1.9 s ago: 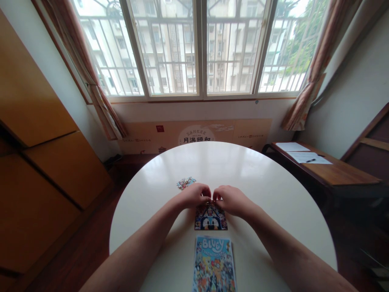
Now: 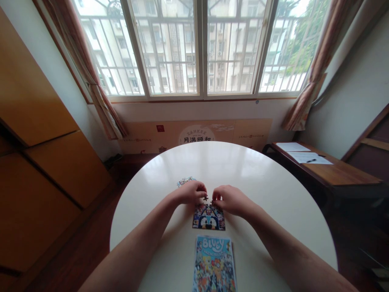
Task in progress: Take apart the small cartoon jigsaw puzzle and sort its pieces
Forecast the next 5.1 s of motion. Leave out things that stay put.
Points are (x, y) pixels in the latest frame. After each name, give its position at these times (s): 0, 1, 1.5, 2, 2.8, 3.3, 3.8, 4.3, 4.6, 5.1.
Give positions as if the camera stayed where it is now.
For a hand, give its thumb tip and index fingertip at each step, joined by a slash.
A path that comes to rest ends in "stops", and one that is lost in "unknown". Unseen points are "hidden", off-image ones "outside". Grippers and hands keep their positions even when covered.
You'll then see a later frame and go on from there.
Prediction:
jigsaw piece: (205, 198) (193, 180) hidden hidden hidden hidden hidden hidden hidden hidden
jigsaw piece: hidden (212, 202) (211, 200) (211, 199) (208, 194) (185, 183) hidden hidden hidden hidden
jigsaw piece: hidden hidden hidden hidden (216, 199) (216, 199) (216, 199) (216, 198) (215, 195) (213, 191)
left hand: (206, 196)/(206, 197) (194, 180)/(196, 181) (210, 200)/(210, 201) (209, 199)/(209, 201) (204, 193)/(203, 196) (185, 181)/(183, 185) (211, 201)/(206, 201) (213, 204)/(207, 202) (213, 203)/(208, 201) (211, 191)/(211, 193)
right hand: (217, 203)/(214, 204) (219, 200)/(211, 200) (219, 200)/(213, 201) (220, 198)/(213, 198) (220, 198)/(213, 199) (220, 198)/(214, 199) (220, 198)/(213, 200) (221, 198)/(214, 200) (220, 194)/(213, 196) (218, 191)/(213, 192)

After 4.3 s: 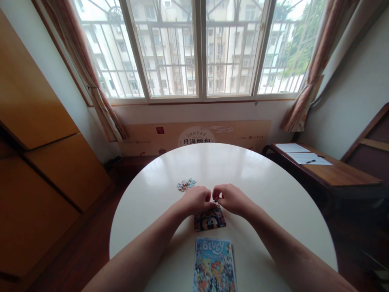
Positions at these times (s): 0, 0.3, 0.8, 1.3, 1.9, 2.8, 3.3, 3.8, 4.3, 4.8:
jigsaw piece: (216, 200) (215, 197) (213, 193) (199, 182) (199, 184) hidden hidden hidden hidden hidden
left hand: (213, 206)/(207, 204) (213, 205)/(208, 203) (211, 193)/(211, 195) (197, 183)/(197, 186) (193, 181)/(194, 181) (203, 188)/(204, 190) (187, 179)/(187, 178) (199, 192)/(201, 194) (201, 201)/(203, 200) (200, 199)/(202, 200)
right hand: (221, 200)/(214, 202) (220, 196)/(214, 198) (218, 193)/(213, 194) (217, 192)/(213, 193) (217, 194)/(212, 195) (216, 195)/(211, 195) (216, 195)/(212, 196) (213, 214)/(203, 213) (218, 209)/(208, 207) (218, 209)/(208, 207)

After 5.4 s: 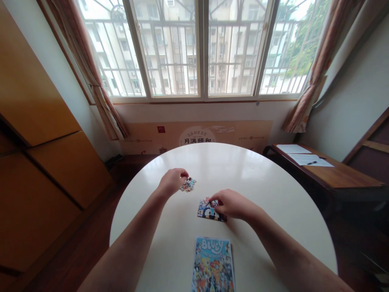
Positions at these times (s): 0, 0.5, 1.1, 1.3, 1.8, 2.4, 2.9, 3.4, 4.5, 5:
left hand: (185, 178)/(188, 179) (179, 178)/(180, 177) (204, 198)/(206, 199) (204, 199)/(206, 200) (205, 200)/(207, 200) (205, 200)/(206, 198) (205, 200)/(208, 199) (204, 200)/(208, 199) (206, 199)/(209, 199) (204, 196)/(207, 195)
right hand: (218, 208)/(207, 204) (219, 209)/(208, 204) (217, 208)/(210, 203) (218, 208)/(210, 205) (218, 208)/(209, 206) (217, 208)/(210, 205) (216, 208)/(210, 206) (217, 208)/(209, 205) (221, 207)/(210, 209) (214, 199)/(213, 200)

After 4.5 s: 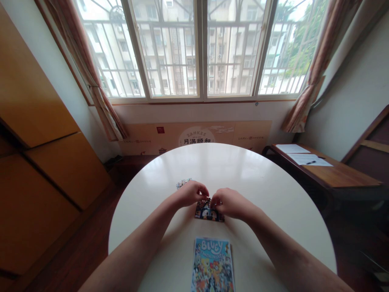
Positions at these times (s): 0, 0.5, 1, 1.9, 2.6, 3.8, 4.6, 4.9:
jigsaw piece: (207, 198) (205, 196) (200, 189) hidden hidden hidden hidden hidden
left hand: (205, 200)/(208, 199) (204, 197)/(207, 196) (199, 188)/(200, 187) (205, 191)/(205, 193) (207, 193)/(207, 195) (205, 194)/(205, 196) stops
right hand: (220, 208)/(210, 209) (214, 200)/(212, 201) (214, 199)/(212, 201) (214, 198)/(210, 199) (213, 197)/(211, 197) stops

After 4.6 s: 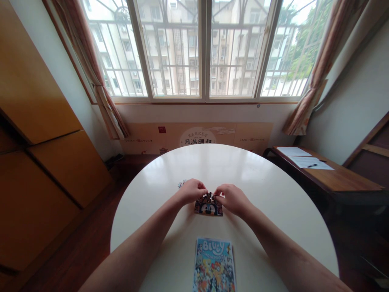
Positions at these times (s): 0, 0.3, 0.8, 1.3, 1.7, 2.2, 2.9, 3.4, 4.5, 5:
jigsaw piece: hidden hidden (208, 193) (211, 190) (210, 189) (187, 185) hidden hidden hidden hidden
jigsaw piece: hidden hidden hidden (214, 190) (215, 189) (216, 189) (215, 188) (216, 190) (194, 182) hidden
left hand: (206, 193)/(206, 195) (206, 192)/(206, 194) (206, 193)/(206, 195) (211, 191)/(211, 193) (210, 188)/(209, 191) (187, 185)/(184, 188) (215, 194)/(216, 191) (213, 191)/(213, 191) (196, 182)/(196, 184) (208, 197)/(209, 199)
right hand: (217, 197)/(214, 198) (217, 197)/(214, 197) (215, 193)/(212, 195) (215, 190)/(210, 192) (215, 189)/(210, 189) (215, 191)/(211, 186) (215, 186)/(213, 180) (215, 185)/(213, 180) (213, 198)/(211, 199) (213, 199)/(212, 201)

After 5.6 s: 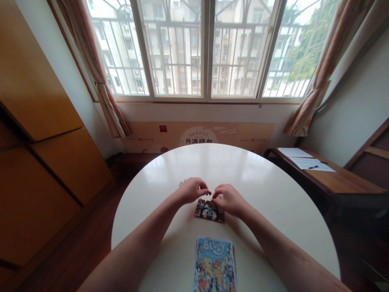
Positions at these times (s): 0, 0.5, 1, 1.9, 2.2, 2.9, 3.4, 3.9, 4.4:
jigsaw piece: (208, 193) (189, 181) hidden hidden hidden hidden hidden hidden hidden
left hand: (208, 192)/(207, 194) (187, 180)/(187, 183) (208, 199)/(208, 200) (204, 201)/(208, 204) stops

